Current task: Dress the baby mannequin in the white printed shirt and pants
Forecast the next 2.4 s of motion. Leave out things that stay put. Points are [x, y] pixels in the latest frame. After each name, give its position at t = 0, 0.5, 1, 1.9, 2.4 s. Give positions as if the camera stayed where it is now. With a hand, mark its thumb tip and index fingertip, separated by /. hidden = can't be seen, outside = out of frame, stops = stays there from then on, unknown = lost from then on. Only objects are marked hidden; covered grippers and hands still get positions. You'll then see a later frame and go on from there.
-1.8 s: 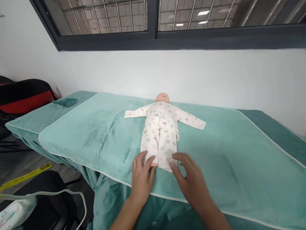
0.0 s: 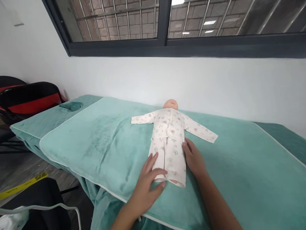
left hand: [163, 181]/[167, 174] [156, 179]/[165, 179] [154, 183]/[164, 184] [151, 179]/[157, 173] [150, 183]/[158, 180]
right hand: [184, 144]/[182, 139] [185, 177]/[182, 163] [185, 182]/[182, 167] stops

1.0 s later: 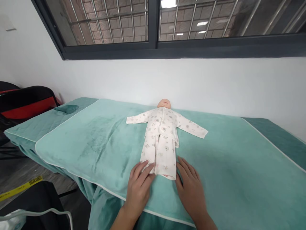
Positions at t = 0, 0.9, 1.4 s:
left hand: [147, 177]/[155, 177] [144, 173]/[149, 167] [142, 177]/[149, 174]

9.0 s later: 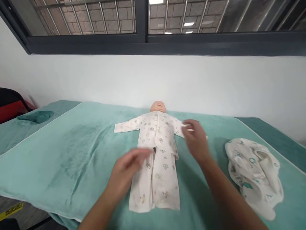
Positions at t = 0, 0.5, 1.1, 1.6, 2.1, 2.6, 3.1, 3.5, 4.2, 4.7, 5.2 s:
left hand: [145, 141]/[150, 139] [153, 117]/[161, 111] [154, 122]/[159, 119] [153, 121]/[159, 118] [157, 128]/[160, 129] [158, 128]/[159, 129] [158, 127]/[161, 128] [160, 130]/[158, 127] [139, 119]/[139, 119] [120, 127]/[124, 121] [141, 120]/[141, 117]
right hand: [185, 127]/[185, 124] [158, 114]/[160, 116] [163, 116]/[165, 120] [161, 120]/[163, 124] [165, 120]/[168, 128] [161, 132]/[165, 134] [161, 128]/[162, 131] [164, 124]/[166, 127] [166, 123]/[170, 125] [204, 135]/[207, 136] [172, 129]/[171, 125]

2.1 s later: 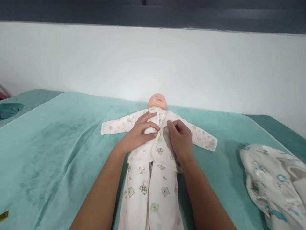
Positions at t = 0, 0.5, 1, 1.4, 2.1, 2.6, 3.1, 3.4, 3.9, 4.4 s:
baby mannequin: [154, 141] [154, 141] [154, 141] [154, 141] [154, 141] [154, 141] [154, 141] [154, 136] [161, 137] [160, 139]
white printed baby shirt: [157, 137] [157, 138] [157, 137] [159, 138] [153, 135] [156, 135] [154, 137] [152, 132] [131, 137] [130, 139]
left hand: [157, 133]/[160, 133] [158, 134]/[159, 135] [158, 132]/[162, 133] [160, 135]/[158, 131] [132, 120]/[133, 119] [108, 129]/[113, 120] [136, 119]/[136, 114] [125, 117]/[128, 117] [123, 117]/[126, 118] [126, 121]/[128, 112]
right hand: [168, 122]/[172, 133] [163, 139]/[168, 143] [163, 134]/[164, 138] [166, 128]/[169, 132] [170, 126]/[173, 129] [217, 140]/[219, 142] [177, 135]/[175, 129] [135, 119]/[135, 119] [138, 120]/[136, 118] [138, 118]/[137, 114]

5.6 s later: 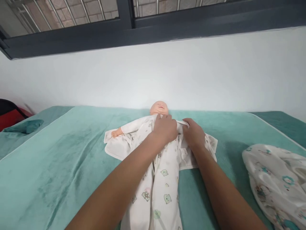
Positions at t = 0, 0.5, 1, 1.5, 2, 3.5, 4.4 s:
baby mannequin: [157, 144] [152, 144] [147, 143] [150, 142] stops
white printed baby shirt: [184, 147] [182, 146] [180, 149] [178, 154] stops
white printed baby pants: [155, 182] [155, 182] [155, 182] [145, 174] [148, 179] [148, 206] [150, 211]
left hand: [176, 130]/[173, 126] [172, 126]/[173, 120] [167, 124]/[169, 119] [146, 123]/[143, 119] [148, 126]/[144, 132] [128, 204]/[128, 180] outside/[140, 215]

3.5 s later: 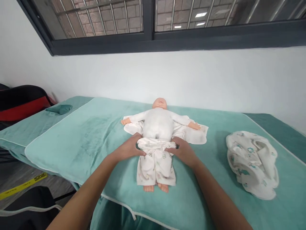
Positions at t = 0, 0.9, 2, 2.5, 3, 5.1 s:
white printed baby pants: [156, 160] [158, 163] [159, 166] [163, 204] outside [131, 154]
left hand: [146, 153]/[144, 143] [148, 203]/[154, 156] [155, 181]/[159, 157] [158, 211]/[158, 177] unknown
right hand: [167, 149]/[172, 149] [162, 198]/[173, 151] [164, 183]/[168, 171] [182, 225]/[168, 197] outside [165, 109]/[171, 108]

